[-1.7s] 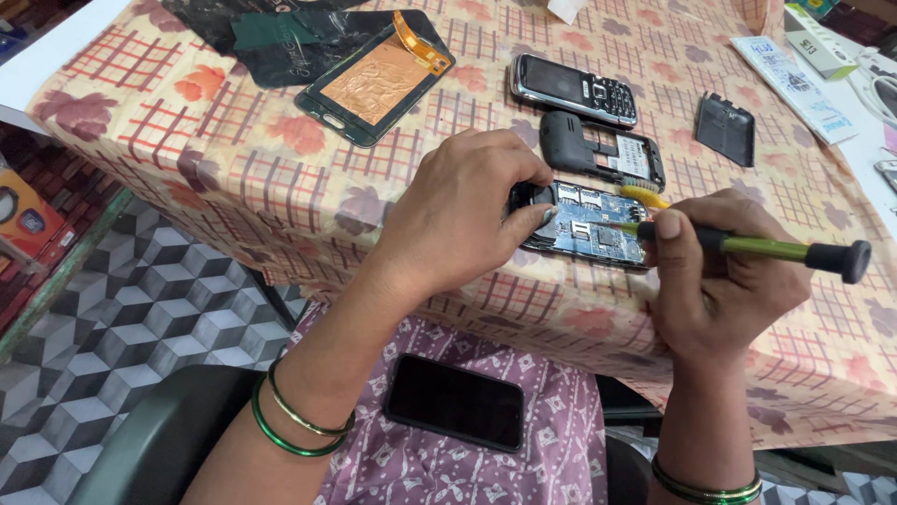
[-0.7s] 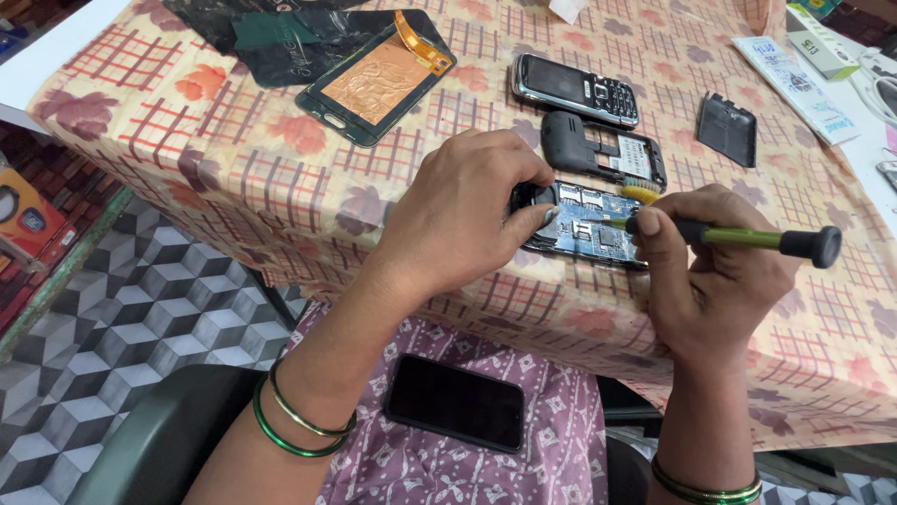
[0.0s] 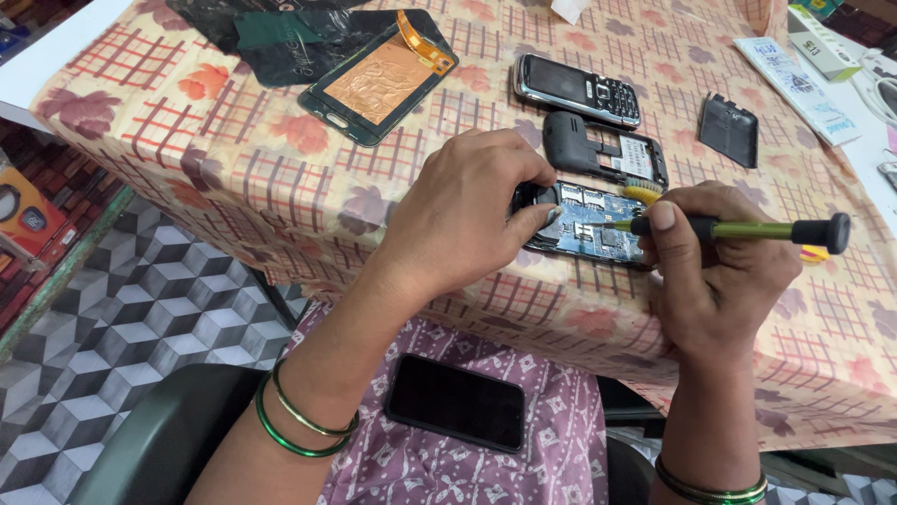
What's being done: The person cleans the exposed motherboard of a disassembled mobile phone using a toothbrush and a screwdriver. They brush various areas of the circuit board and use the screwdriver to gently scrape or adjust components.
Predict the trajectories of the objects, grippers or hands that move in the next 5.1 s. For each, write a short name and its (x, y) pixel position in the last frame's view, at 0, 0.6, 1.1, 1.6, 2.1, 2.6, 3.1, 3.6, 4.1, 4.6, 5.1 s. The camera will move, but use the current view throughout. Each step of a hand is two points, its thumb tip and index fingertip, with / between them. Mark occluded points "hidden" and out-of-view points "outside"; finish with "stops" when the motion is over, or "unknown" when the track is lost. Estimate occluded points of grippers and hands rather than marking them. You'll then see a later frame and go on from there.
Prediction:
green and black screwdriver: (718, 229) (726, 235) (719, 233) (715, 224) (725, 214) (724, 219) (719, 234) (701, 248) (715, 245) (723, 193) (718, 180)
right hand: (663, 201)/(660, 214) (668, 201)/(670, 212) (663, 202)/(667, 211) (658, 198)/(663, 208) (677, 193)/(670, 213) (667, 197)/(663, 212) (655, 210)/(665, 215) (635, 218)/(653, 220) (643, 213)/(657, 218) (676, 178)/(672, 197) (689, 165)/(666, 184)

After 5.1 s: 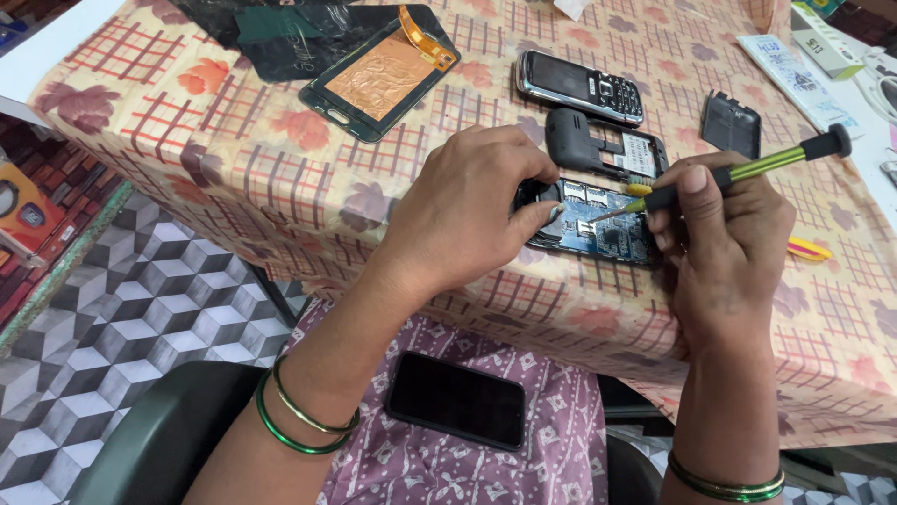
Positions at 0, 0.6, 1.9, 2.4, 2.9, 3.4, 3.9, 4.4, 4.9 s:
green and black screwdriver: (722, 177) (724, 200) (733, 207) (737, 215) (764, 247) (730, 289) stops
right hand: (694, 161)/(669, 181) (694, 194)/(668, 215) (692, 196)/(677, 213) (692, 202)/(683, 207) (697, 222)/(702, 209) (672, 275)/(678, 264) (666, 274)/(674, 265) (671, 270)/(683, 256) (666, 273)/(677, 258)

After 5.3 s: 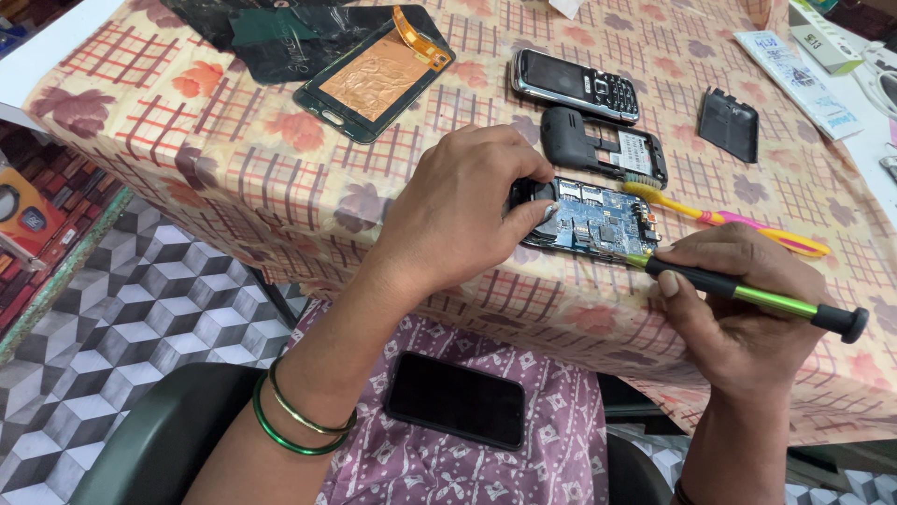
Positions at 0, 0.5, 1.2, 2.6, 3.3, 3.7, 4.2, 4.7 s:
green and black screwdriver: (729, 286) (730, 286) (728, 281) (724, 267) (735, 253) (726, 253) stops
right hand: (665, 270)/(677, 258) (667, 268)/(680, 252) (673, 260)/(679, 244) (665, 249)/(671, 235) (681, 239)/(679, 231) (670, 240)/(672, 232) (679, 241)/(679, 227) (672, 245)/(676, 226)

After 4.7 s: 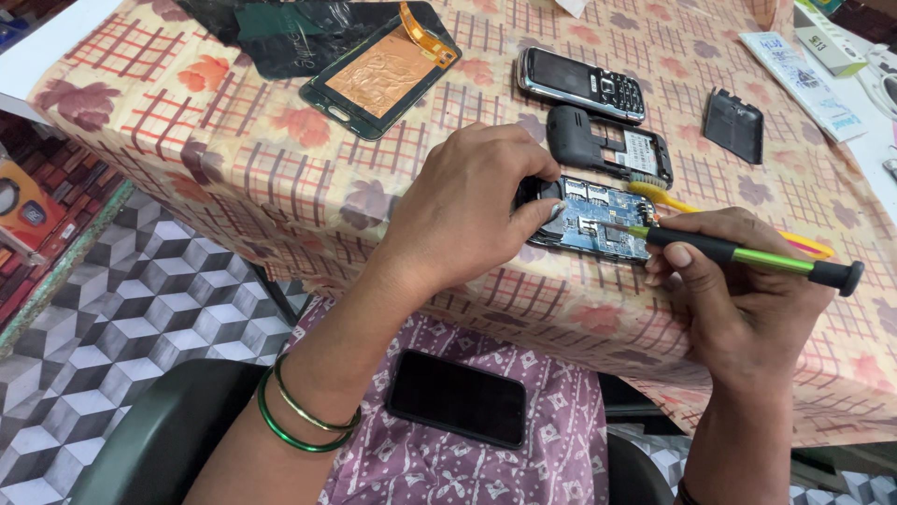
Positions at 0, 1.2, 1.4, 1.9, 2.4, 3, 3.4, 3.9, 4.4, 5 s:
green and black screwdriver: (729, 251) (768, 275) (766, 272) (784, 269) (763, 274) (740, 284) (741, 284) (691, 230) (695, 219) (704, 216)
left hand: (553, 205)/(546, 178) (551, 205)/(544, 178) (551, 205)/(544, 179) (562, 202)/(549, 174) (549, 176)/(552, 168) (550, 248)/(554, 170) (550, 249)/(556, 171) (540, 185)/(558, 167) (553, 240)/(557, 163) (556, 234)/(563, 162)
right hand: (676, 244)/(680, 225) (711, 253)/(706, 253) (709, 253)/(707, 248) (733, 245)/(728, 247) (710, 253)/(705, 246) (687, 264)/(685, 243) (685, 261)/(697, 242) (652, 209)/(657, 197) (654, 207)/(653, 189) (669, 199)/(667, 196)

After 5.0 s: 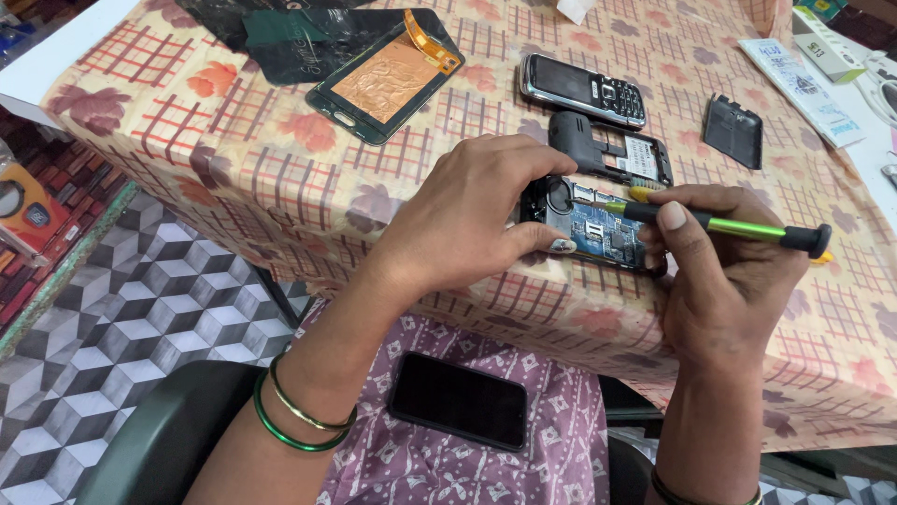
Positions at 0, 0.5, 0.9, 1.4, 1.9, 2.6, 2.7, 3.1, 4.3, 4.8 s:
green and black screwdriver: (704, 222) (755, 220) (784, 246) (805, 236) (754, 220) (760, 221) (769, 224) (805, 235) (788, 201) (774, 193)
blue phone motherboard: (594, 223) (595, 218) (596, 215) (599, 190) (600, 188) (606, 196) (604, 188) (594, 160) (585, 167) (584, 168)
left hand: (558, 239)/(564, 168) (563, 226)/(559, 177) (563, 214)/(563, 168) (562, 197)/(555, 146) (562, 195)/(554, 139) (552, 224)/(557, 155) (554, 214)/(552, 147) (547, 193)/(536, 128) (546, 197)/(536, 132) (544, 197)/(537, 137)
right hand: (669, 205)/(667, 202) (740, 200)/(726, 200) (784, 222)/(771, 234) (813, 218)/(785, 225) (713, 191)/(721, 175) (703, 197)/(736, 176) (735, 192)/(747, 176) (840, 232)/(748, 241) (770, 171)/(730, 201) (745, 168)/(722, 185)

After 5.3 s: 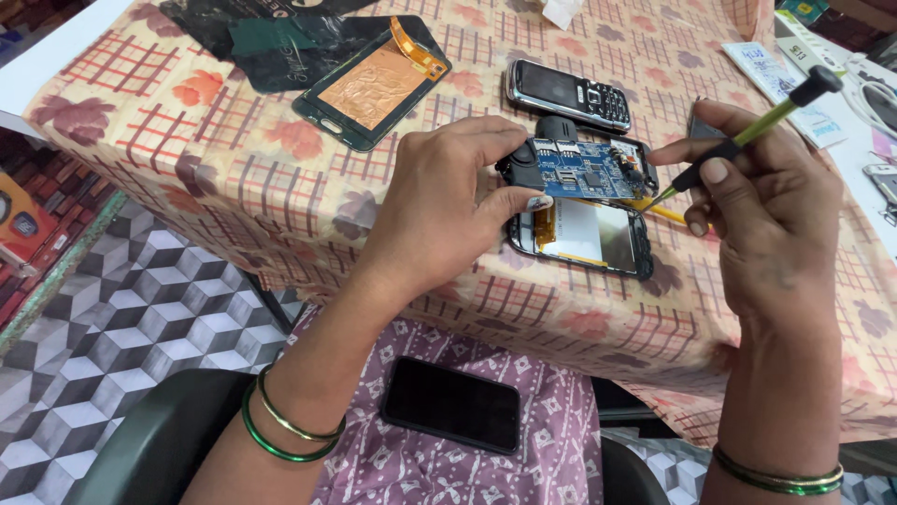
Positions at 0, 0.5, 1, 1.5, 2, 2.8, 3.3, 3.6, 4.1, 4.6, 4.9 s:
green and black screwdriver: (732, 147) (734, 168) (739, 156) (729, 141) (733, 142) (743, 137) (746, 133) (746, 147) (745, 141) (734, 132) (739, 140)
blue phone motherboard: (570, 168) (567, 173) (556, 170) (554, 170) (561, 173) (550, 163) stops
left hand: (529, 197)/(524, 134) (525, 199)/(517, 142) (520, 198)/(514, 136) (514, 199)/(514, 134) (517, 201)/(518, 139) (745, 142)/(777, 69) (742, 142)/(778, 94) (766, 170)/(780, 122) (754, 150)/(757, 118) (731, 137)/(757, 103) (741, 158)/(750, 117)
right hand: (708, 162)/(705, 119) (676, 182)/(720, 167) (694, 162)/(734, 146) (706, 160)/(734, 115) (713, 166)/(721, 122) (722, 165)/(725, 135) (703, 162)/(709, 154) (701, 178)/(733, 154) (693, 181)/(708, 166) (687, 178)/(699, 155) (686, 174)/(702, 163)

